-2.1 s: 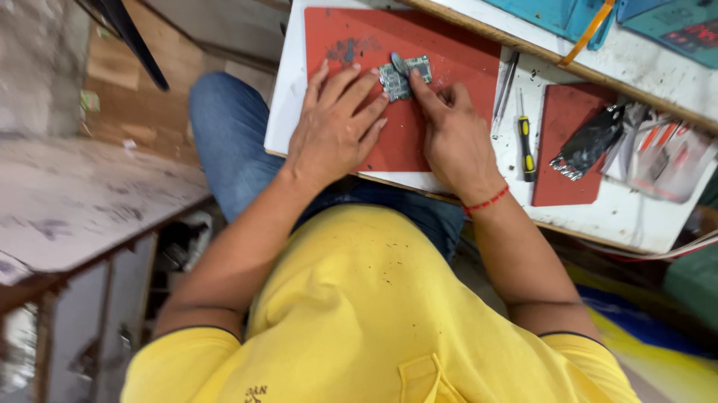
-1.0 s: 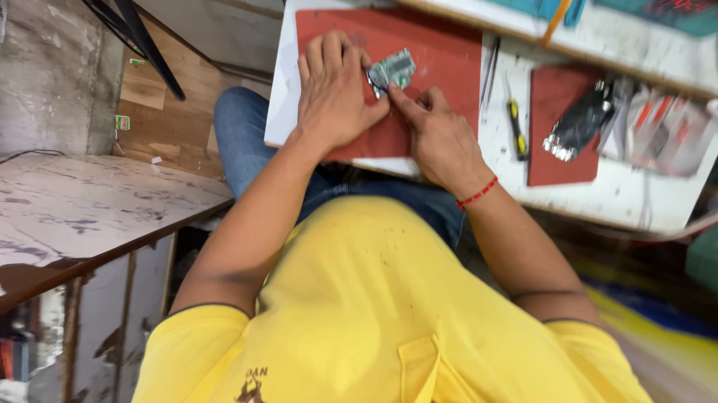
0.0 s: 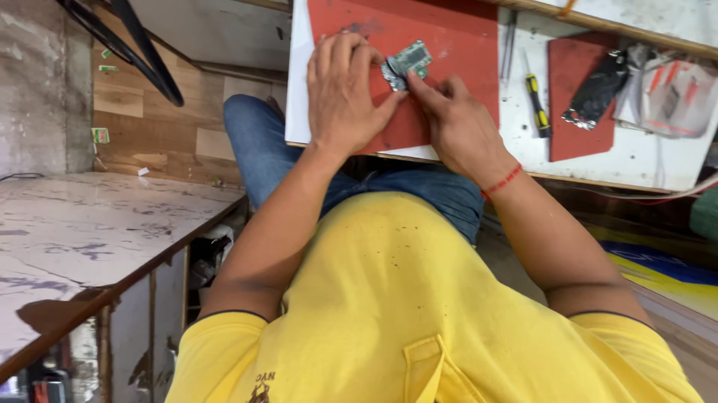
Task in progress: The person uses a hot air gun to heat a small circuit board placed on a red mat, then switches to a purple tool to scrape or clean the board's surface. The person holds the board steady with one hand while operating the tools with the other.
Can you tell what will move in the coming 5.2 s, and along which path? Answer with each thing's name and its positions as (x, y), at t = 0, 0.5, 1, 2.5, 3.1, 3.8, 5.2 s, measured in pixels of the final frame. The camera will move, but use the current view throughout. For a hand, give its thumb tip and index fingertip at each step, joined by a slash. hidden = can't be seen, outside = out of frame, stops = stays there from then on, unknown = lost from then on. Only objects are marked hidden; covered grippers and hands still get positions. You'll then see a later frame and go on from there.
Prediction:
small green circuit board: (406, 65) (398, 50) (393, 67) (400, 66) stops
small purple cleaning brush: (403, 72) (393, 64) (423, 57) (391, 74) (400, 66) stops
left hand: (400, 91)/(375, 57) (392, 81)/(372, 38) (393, 89)/(372, 61) (394, 95)/(373, 65) (392, 91)/(375, 58) (394, 96)/(368, 63) (394, 96)/(371, 67)
right hand: (437, 96)/(408, 55) (431, 92)/(401, 55) (452, 96)/(429, 53) (435, 104)/(407, 68) (438, 105)/(409, 67) (437, 94)/(403, 48) (434, 86)/(411, 50)

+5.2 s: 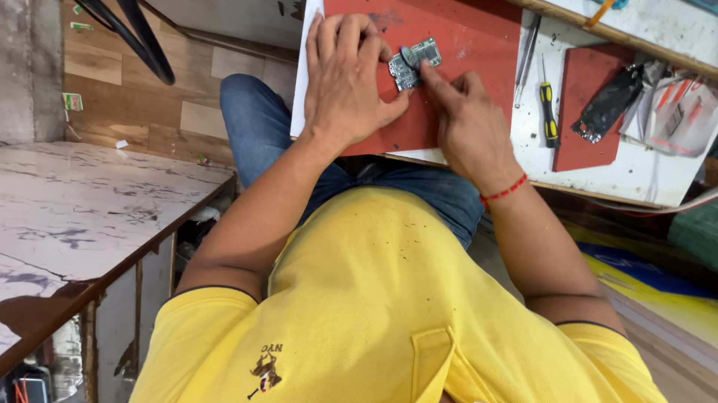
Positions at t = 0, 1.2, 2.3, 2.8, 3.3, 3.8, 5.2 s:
small green circuit board: (414, 64) (415, 59) (409, 57) (409, 56) (406, 63) (402, 54) (403, 63)
small purple cleaning brush: (415, 63) (425, 87) (419, 55) (417, 61) (420, 51) (417, 53) (406, 69)
right hand: (444, 86)/(425, 45) (444, 115)/(422, 69) (441, 93)/(418, 44) (443, 99)/(416, 48) (443, 85)/(417, 30) (442, 91)/(413, 27) (438, 81)/(408, 22)

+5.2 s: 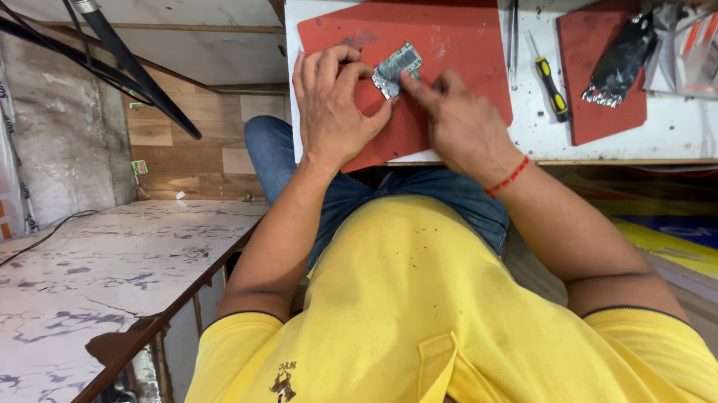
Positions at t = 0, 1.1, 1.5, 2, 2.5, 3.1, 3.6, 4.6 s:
small purple cleaning brush: (395, 76) (403, 54) (393, 45) (392, 94) (392, 93) (390, 75) (388, 81) (379, 81)
left hand: (386, 101)/(365, 77) (384, 96)/(363, 72) (384, 98)/(362, 69) (379, 96)/(354, 54) (384, 97)/(364, 66) (382, 93)/(362, 63) (383, 101)/(362, 68) (377, 100)/(354, 81)
right hand: (428, 81)/(388, 34) (427, 92)/(386, 45) (429, 96)/(389, 54) (432, 108)/(390, 71) (438, 110)/(405, 73) (433, 86)/(394, 46) (442, 92)/(398, 47) (419, 100)/(390, 63)

